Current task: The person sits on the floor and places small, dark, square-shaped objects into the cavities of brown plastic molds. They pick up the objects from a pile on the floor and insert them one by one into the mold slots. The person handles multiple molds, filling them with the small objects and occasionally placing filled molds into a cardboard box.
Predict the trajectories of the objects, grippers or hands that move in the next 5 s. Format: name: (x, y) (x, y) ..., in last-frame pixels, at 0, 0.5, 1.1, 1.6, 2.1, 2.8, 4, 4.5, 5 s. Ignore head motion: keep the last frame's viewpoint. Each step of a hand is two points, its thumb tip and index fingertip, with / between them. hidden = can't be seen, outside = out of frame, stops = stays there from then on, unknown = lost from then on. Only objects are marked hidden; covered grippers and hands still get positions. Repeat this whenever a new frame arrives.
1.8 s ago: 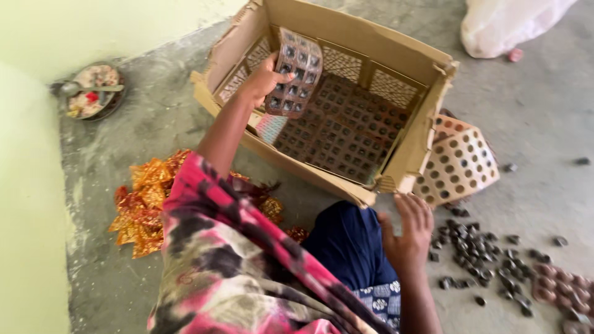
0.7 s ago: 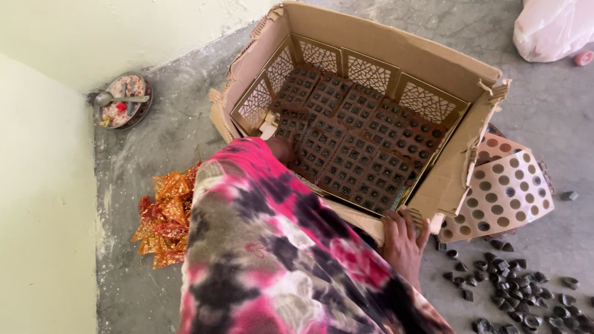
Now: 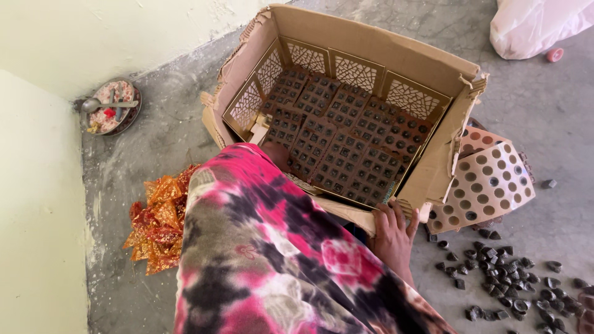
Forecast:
filled brown square-cavity mold: (282, 132) (286, 129) (288, 126) (285, 143) stops
empty brown square-cavity mold: outside outside outside outside outside outside outside (578, 313) (578, 310)
left hand: (283, 166)/(279, 157) (286, 157)/(287, 149) (288, 157)/(305, 130) (317, 133)/(317, 117) (457, 283)/(471, 280) (524, 297)/(532, 284) (526, 285)/(543, 274) (520, 295)/(524, 274) (523, 286)/(532, 268)
right hand: (372, 231)/(376, 210) (372, 226)/(377, 210) (379, 227)/(383, 208) (375, 232)/(385, 217) (430, 256)/(456, 242) outside outside (536, 305)/(575, 322) (556, 308)/(571, 307)

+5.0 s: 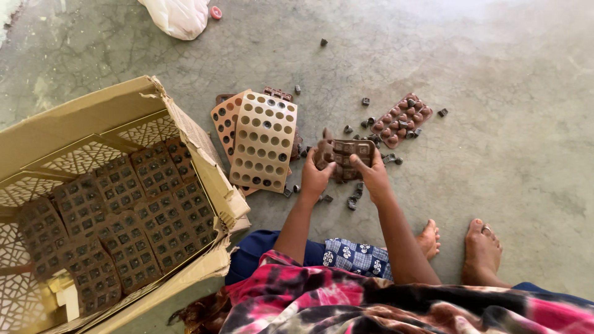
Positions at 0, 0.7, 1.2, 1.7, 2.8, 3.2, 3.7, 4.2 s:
empty brown square-cavity mold: (345, 156) (337, 168) (333, 174) (344, 169) (348, 169) (345, 169) (342, 162) (331, 166)
left hand: (334, 163)/(325, 149) (339, 159)/(313, 150) (328, 159)/(310, 151) (346, 171)/(334, 162) (340, 171)/(333, 156) (332, 170)/(332, 161) (333, 164)/(321, 150) (317, 160)/(312, 147)
right hand: (353, 156)/(357, 146) (349, 166)/(354, 157) (349, 162)/(351, 157) (354, 159)/(358, 146) (354, 161)/(361, 151) (347, 162)/(361, 155) (344, 168)/(349, 149) (331, 180)/(330, 166)

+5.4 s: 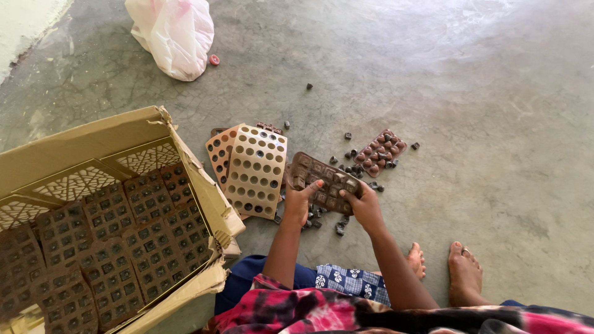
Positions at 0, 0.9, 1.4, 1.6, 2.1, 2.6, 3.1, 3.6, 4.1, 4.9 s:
empty brown square-cavity mold: (325, 184) (326, 198) (323, 196) (317, 195) (324, 195) (339, 208) (335, 189) (328, 181) (329, 188) (336, 205)
left hand: (320, 182)/(304, 163) (331, 192)/(316, 176) (329, 191)/(322, 176) (325, 188)/(318, 175) (330, 192)/(325, 179) (311, 178)/(302, 174) (317, 181)/(319, 172) (312, 177)/(321, 172) (311, 179)/(332, 176) (330, 186)/(343, 183)
right hand: (341, 191)/(343, 181) (332, 201)/(334, 194) (334, 198)/(337, 183) (328, 202)/(332, 180) (338, 199)/(338, 195) (345, 195)/(344, 187) (324, 212)/(322, 201) (326, 202)/(329, 190) (327, 202)/(330, 183) (329, 198)/(337, 183)

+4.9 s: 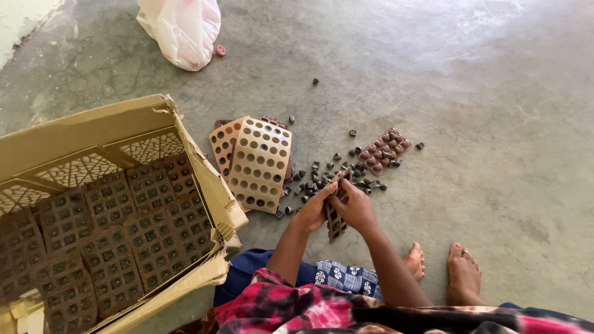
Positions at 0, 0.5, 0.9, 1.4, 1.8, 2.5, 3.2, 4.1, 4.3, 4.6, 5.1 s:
empty brown square-cavity mold: (336, 202) (333, 204) (328, 201) (318, 180) (319, 182) (315, 179) (308, 182) (314, 180) (312, 179) (315, 184) (325, 190)
left hand: (331, 183)/(344, 181) (324, 178)/(341, 182) (320, 176)/(341, 181) (274, 171)/(313, 161) (286, 172)/(315, 169) (271, 171)/(303, 156) (281, 174)/(308, 168) (292, 167)/(312, 157) (287, 169)/(318, 158) (294, 170)/(320, 166) (310, 174)/(329, 172)
right hand: (330, 195)/(338, 181) (328, 195)/(335, 183) (331, 188)/(333, 175) (328, 197)/(336, 179) (321, 202)/(320, 186) (339, 187)/(339, 180) (329, 198)/(325, 192) (329, 182)/(326, 171) (322, 181)/(321, 168) (320, 181)/(321, 171) (331, 179)/(333, 176)

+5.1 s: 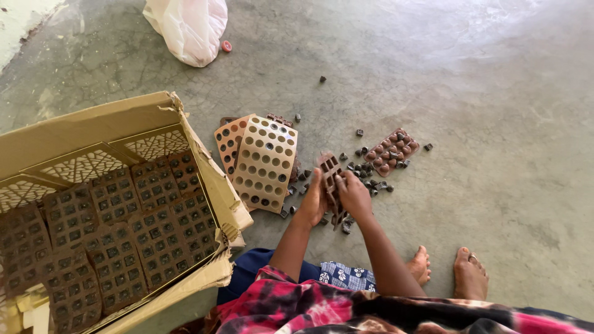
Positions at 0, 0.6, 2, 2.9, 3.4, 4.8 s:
empty brown square-cavity mold: (331, 188) (307, 202) (302, 178) (301, 177) (300, 179) (431, 262)
left hand: (315, 173)/(335, 170) (313, 183)/(290, 174) (332, 197)/(327, 177) (296, 190)/(276, 196) (311, 191)/(304, 190) (411, 239)/(414, 221)
right hand: (337, 177)/(340, 174) (377, 178)/(379, 183) (431, 222)/(410, 197) (429, 266)/(422, 253) (429, 259)/(421, 246) (428, 243)/(427, 232)

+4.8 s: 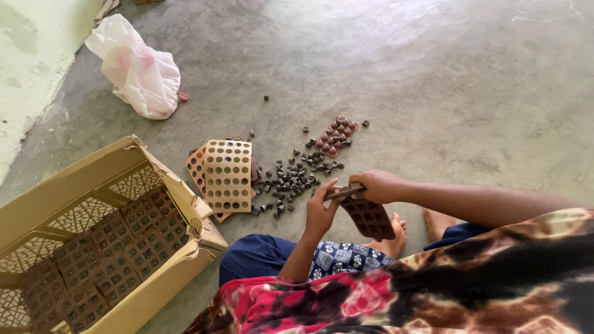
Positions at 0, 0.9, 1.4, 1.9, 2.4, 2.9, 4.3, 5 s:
empty brown square-cavity mold: (364, 212) (339, 203) (298, 190) (266, 189) (247, 183) (249, 180) (275, 184) (263, 184)
small dark square piece: hidden hidden hidden hidden hidden (316, 186) (278, 204) (272, 201)
left hand: (341, 197)/(338, 181) (336, 207)/(338, 188) (278, 187)/(291, 178) (249, 190)/(257, 180) (240, 181)/(238, 177) (240, 179)/(238, 176) (252, 181)/(273, 173) (243, 183)/(254, 175)
right hand: (356, 196)/(355, 188) (343, 190)/(342, 186) (364, 206)/(363, 189) (312, 198)/(311, 182) (329, 199)/(329, 186) (321, 194)/(316, 187) (286, 210)/(277, 202) (293, 185)/(293, 175)

